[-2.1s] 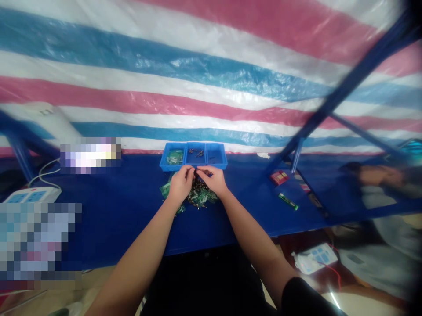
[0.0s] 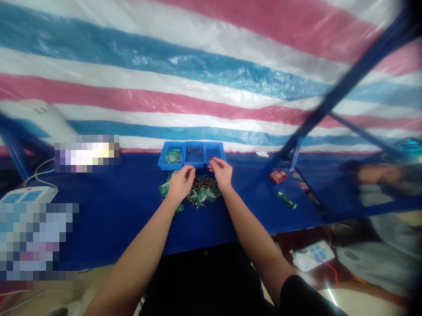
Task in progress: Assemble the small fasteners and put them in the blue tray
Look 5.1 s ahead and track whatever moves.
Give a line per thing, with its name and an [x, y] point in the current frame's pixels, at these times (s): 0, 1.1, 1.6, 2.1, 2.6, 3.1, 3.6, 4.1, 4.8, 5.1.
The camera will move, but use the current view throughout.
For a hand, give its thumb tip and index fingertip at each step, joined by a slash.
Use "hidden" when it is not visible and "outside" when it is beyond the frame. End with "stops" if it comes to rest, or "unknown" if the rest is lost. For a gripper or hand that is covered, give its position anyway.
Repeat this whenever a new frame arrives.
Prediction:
small black fastener: hidden hidden hidden hidden [205, 171] [197, 168] stops
right hand: [212, 160]/[212, 158] [213, 171]/[209, 170] [211, 172]/[209, 172] [212, 171]/[211, 172] [207, 171]/[206, 173] [200, 169]/[198, 168] [197, 172]/[195, 168] [198, 170]/[196, 167] [198, 170]/[195, 166] [196, 173]/[194, 167]

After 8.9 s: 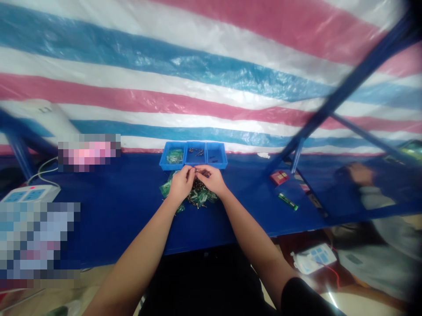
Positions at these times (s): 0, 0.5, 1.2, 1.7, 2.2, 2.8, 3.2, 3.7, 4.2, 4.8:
right hand: [196, 174]/[194, 168] [197, 172]/[195, 168] [197, 172]/[195, 167] [196, 174]/[194, 169] [197, 173]/[197, 168] [202, 173]/[198, 170] [197, 179]/[194, 172] [198, 178]/[195, 178] [197, 177]/[195, 175] [200, 171]/[197, 172]

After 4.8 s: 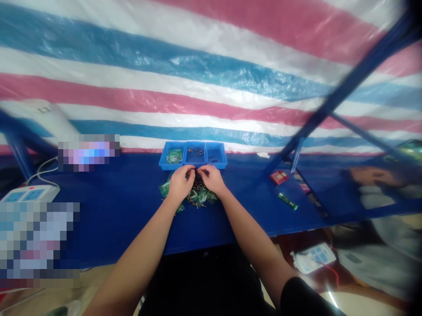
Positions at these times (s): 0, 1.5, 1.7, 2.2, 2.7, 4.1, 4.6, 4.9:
left hand: [194, 171]/[195, 168] [194, 172]/[195, 170] [194, 173]/[195, 172] [194, 174]/[195, 174] stops

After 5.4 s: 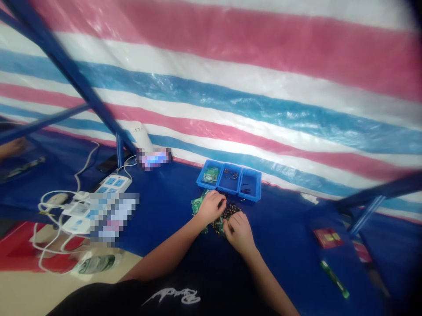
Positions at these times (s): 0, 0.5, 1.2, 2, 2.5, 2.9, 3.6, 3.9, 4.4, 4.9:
right hand: [225, 222]/[228, 231] [228, 216]/[226, 208] [228, 215]/[225, 206] [233, 214]/[234, 203] [233, 205]/[232, 200] stops

